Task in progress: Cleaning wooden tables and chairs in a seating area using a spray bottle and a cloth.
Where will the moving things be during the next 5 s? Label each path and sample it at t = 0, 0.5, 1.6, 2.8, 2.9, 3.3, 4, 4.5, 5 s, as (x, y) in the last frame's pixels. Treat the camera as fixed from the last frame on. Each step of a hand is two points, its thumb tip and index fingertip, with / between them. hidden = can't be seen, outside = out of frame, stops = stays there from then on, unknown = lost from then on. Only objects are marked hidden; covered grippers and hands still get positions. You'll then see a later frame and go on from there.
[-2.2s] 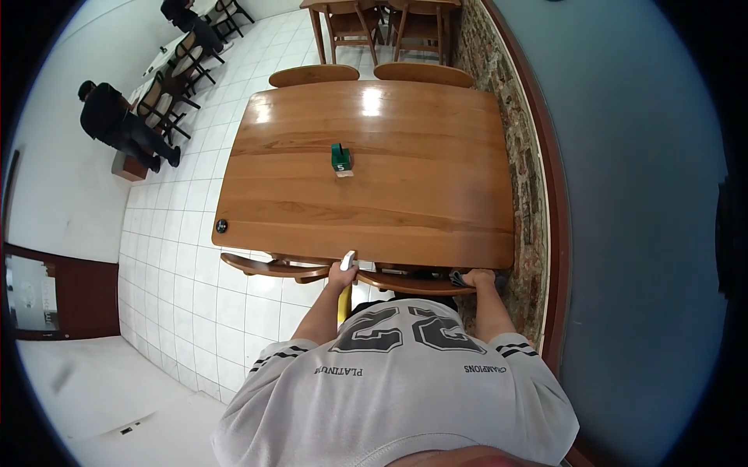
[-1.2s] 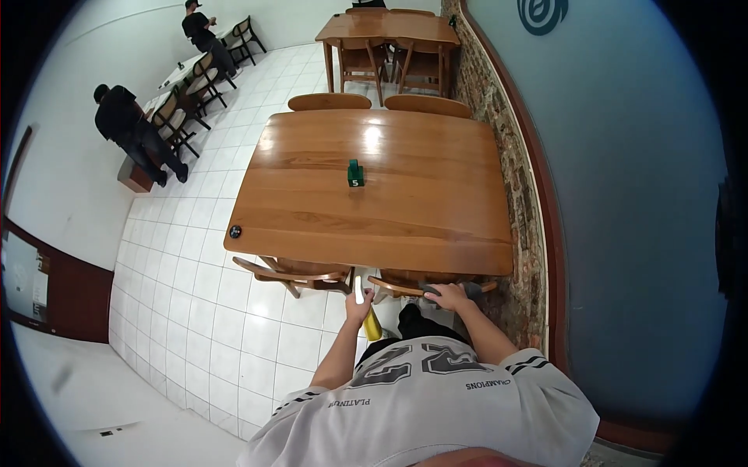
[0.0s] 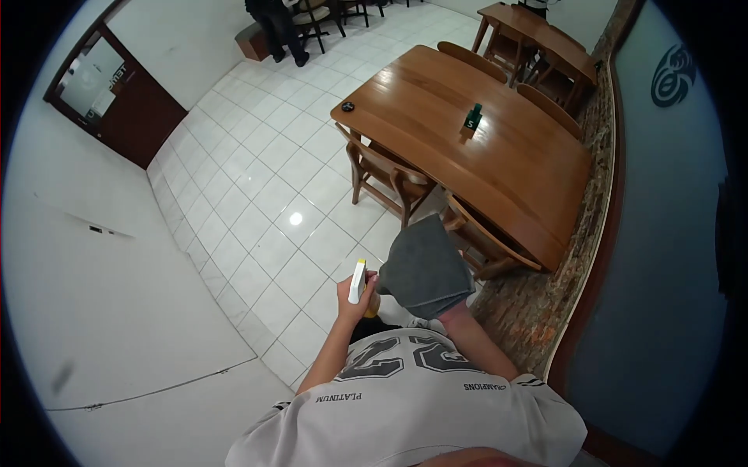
yellow spray bottle with white trigger head: (360, 287) (284, 258) (280, 156) (317, 109) (316, 111) (322, 107) (308, 108) (302, 134) (326, 151)
dark gray cloth: (425, 269) (343, 242) (384, 175) hidden hidden (380, 191) (366, 234) (340, 251) (330, 236)
wooden chair: (383, 174) (383, 174) (383, 174) hidden hidden (388, 201) (376, 224) (365, 226) (358, 204)
left hand: (378, 276)/(375, 271) (297, 250)/(297, 250) (287, 144)/(286, 147) (329, 109)/(327, 112) (328, 112)/(326, 115) (334, 108)/(332, 111) (318, 116)/(319, 117) (309, 143)/(309, 141) (335, 159)/(342, 152)
right hand: (455, 256)/(420, 243) (321, 251)/(326, 236) (382, 157)/(393, 167) unknown

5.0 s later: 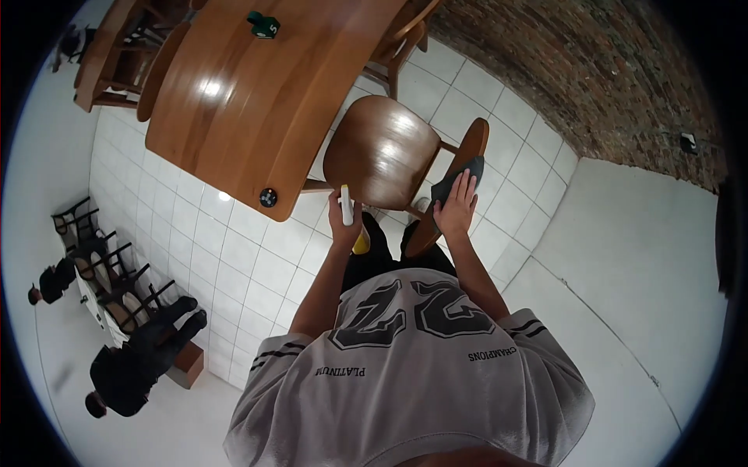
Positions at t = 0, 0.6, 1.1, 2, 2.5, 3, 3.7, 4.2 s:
yellow spray bottle with white trigger head: (349, 214) (356, 185) (347, 201) (340, 177) (324, 154) (328, 157) (334, 156) (328, 144)
dark gray cloth: (456, 183) (458, 182) (466, 230) (464, 208) (454, 191) (481, 131) (472, 156) (426, 234)
left hand: (358, 198)/(346, 190) (362, 186)/(359, 177) (354, 211)/(358, 195) (356, 176)/(358, 164) (335, 151)/(329, 142) (338, 155)/(332, 150) (338, 153)/(337, 145) (336, 148)/(334, 141)
right hand: (438, 201)/(456, 176) (448, 192)/(482, 180) (484, 219)/(483, 215) (474, 206)/(464, 193) (443, 206)/(473, 190) (477, 126)/(487, 124) (459, 181)/(461, 168) (414, 249)/(421, 241)

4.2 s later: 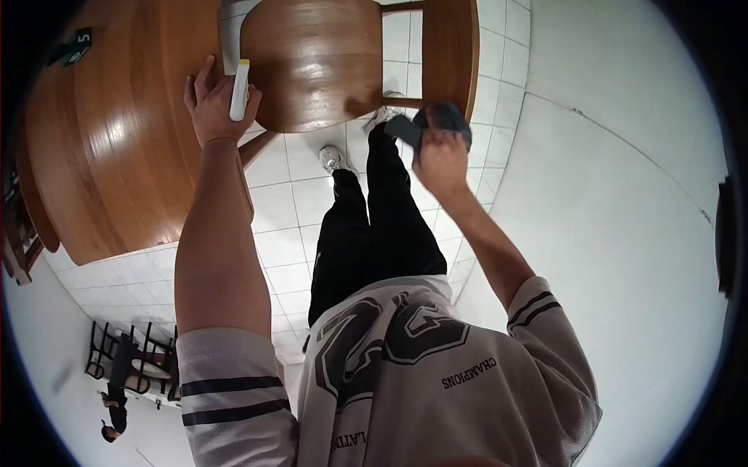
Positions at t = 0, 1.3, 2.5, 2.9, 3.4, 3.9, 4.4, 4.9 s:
yellow spray bottle with white trigger head: (240, 91) (241, 92) (241, 110) (247, 109) (251, 105) stops
dark gray cloth: (432, 126) (439, 161) (476, 71) (484, 59) (419, 38) (417, 64) outside outside
right hand: (428, 152)/(431, 137) (469, 144)/(442, 133) (483, 41)/(459, 43) (479, 31)/(454, 36) (475, 30)/(454, 37) (476, 50)/(453, 53) outside outside

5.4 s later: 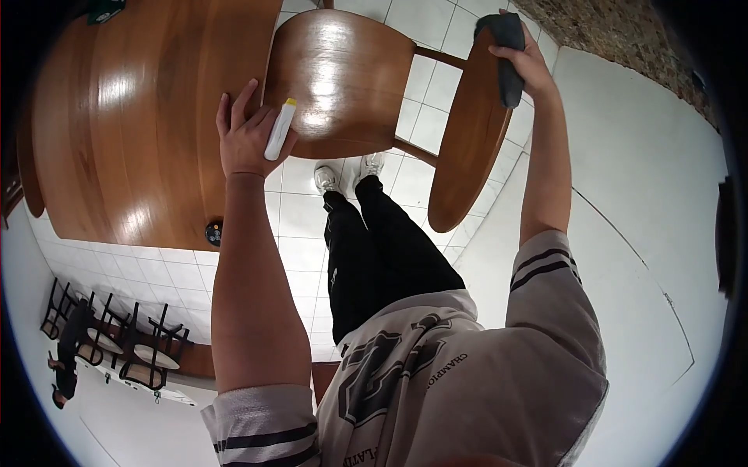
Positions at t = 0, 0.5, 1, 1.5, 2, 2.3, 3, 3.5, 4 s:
yellow spray bottle with white trigger head: (280, 130) (284, 130) (287, 131) (288, 135) (291, 142) (292, 141) (287, 127) (284, 115) (274, 129)
dark gray cloth: (506, 54) (509, 46) (454, 88) (408, 73) (334, 54) (325, 33) (309, 81) (383, 118) (363, 69)
left hand: (289, 126)/(282, 110) (292, 127)/(282, 113) (293, 128)/(283, 122) (292, 130)/(282, 123) (297, 136)/(284, 131) (295, 129)/(282, 126) (294, 123)/(283, 114) (289, 118)/(286, 106) (289, 123)/(282, 108)
right hand: (497, 43)/(501, 31) (501, 59)/(513, 33) (491, 94)/(473, 67) (404, 76)/(405, 42) (304, 72)/(305, 45) (302, 54)/(298, 32) (304, 138)/(283, 128) (350, 116)/(373, 99) (352, 81)/(355, 56)

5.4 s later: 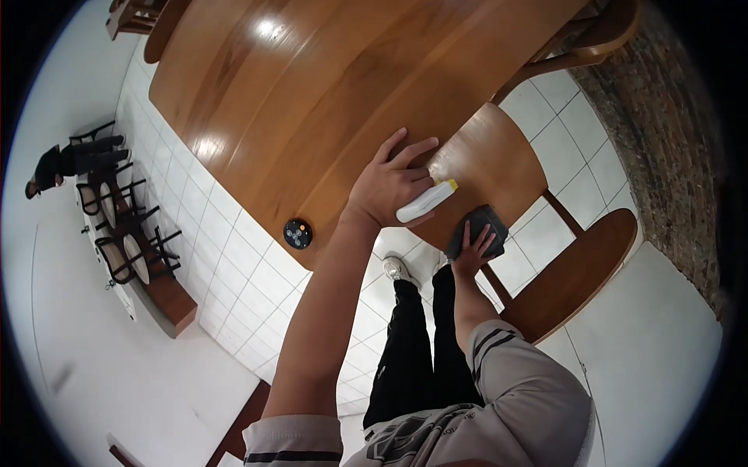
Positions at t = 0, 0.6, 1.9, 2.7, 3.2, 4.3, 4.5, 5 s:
yellow spray bottle with white trigger head: (425, 202) (460, 163) (455, 390) (462, 364) (470, 393) (467, 330) (464, 322) (466, 314)
dark gray cloth: (477, 233) (468, 235) (625, 366) (620, 305) (545, 292) (542, 217) (561, 193) (569, 174)
wooden chair: (505, 198) (505, 198) (505, 198) (505, 198) (505, 198) (489, 206) (474, 208) (478, 191)
left hand: (430, 205)/(427, 188) (436, 178)/(439, 162) (476, 387)/(470, 380) (488, 357)/(480, 356) (483, 388)/(476, 386) (478, 325)/(472, 323) (469, 309)/(464, 308) (460, 291)/(457, 291)
right hand: (465, 247)/(465, 220) (457, 238)/(463, 212) (645, 367)/(641, 350) (639, 300)/(622, 267) (565, 303)/(525, 295) (521, 219)/(515, 208) (546, 205)/(545, 184) (568, 170)/(566, 155)

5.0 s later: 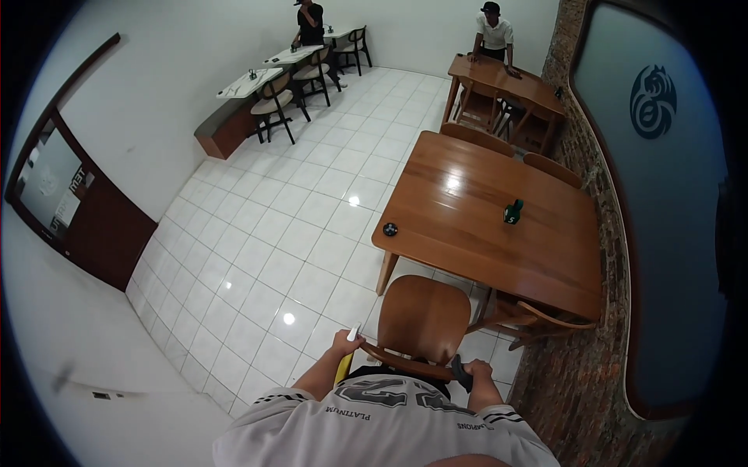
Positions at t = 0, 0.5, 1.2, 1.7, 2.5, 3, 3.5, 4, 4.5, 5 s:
yellow spray bottle with white trigger head: (347, 353) (345, 352) (345, 349) (353, 334) (375, 305) (373, 297) (375, 290) (379, 284) (383, 286) (385, 309)
dark gray cloth: (462, 372) (451, 373) (452, 375) (468, 356) (477, 331) (474, 324) (474, 317) (477, 313) (476, 313) (462, 305)
wooden chair: (421, 327) (422, 326) (423, 326) (432, 312) (440, 302) (438, 297) (438, 293) (439, 292) (444, 292) (445, 286)
left hand: (365, 338)/(361, 339) (363, 339)/(357, 339) (360, 338)/(356, 340) (368, 321)/(365, 323) (389, 290)/(384, 295) (387, 285)/(381, 290) (391, 278)/(386, 281) (395, 273)/(389, 278) (398, 273)/(392, 279) (400, 301)/(397, 300)
right hand: (464, 367)/(470, 366) (449, 370)/(457, 369) (449, 370)/(459, 369) (458, 356)/(470, 354) (469, 322)/(479, 322) (470, 314)/(480, 317) (469, 306)/(482, 304) (472, 305)/(486, 300) (470, 302)/(482, 299) (447, 306)/(452, 298)

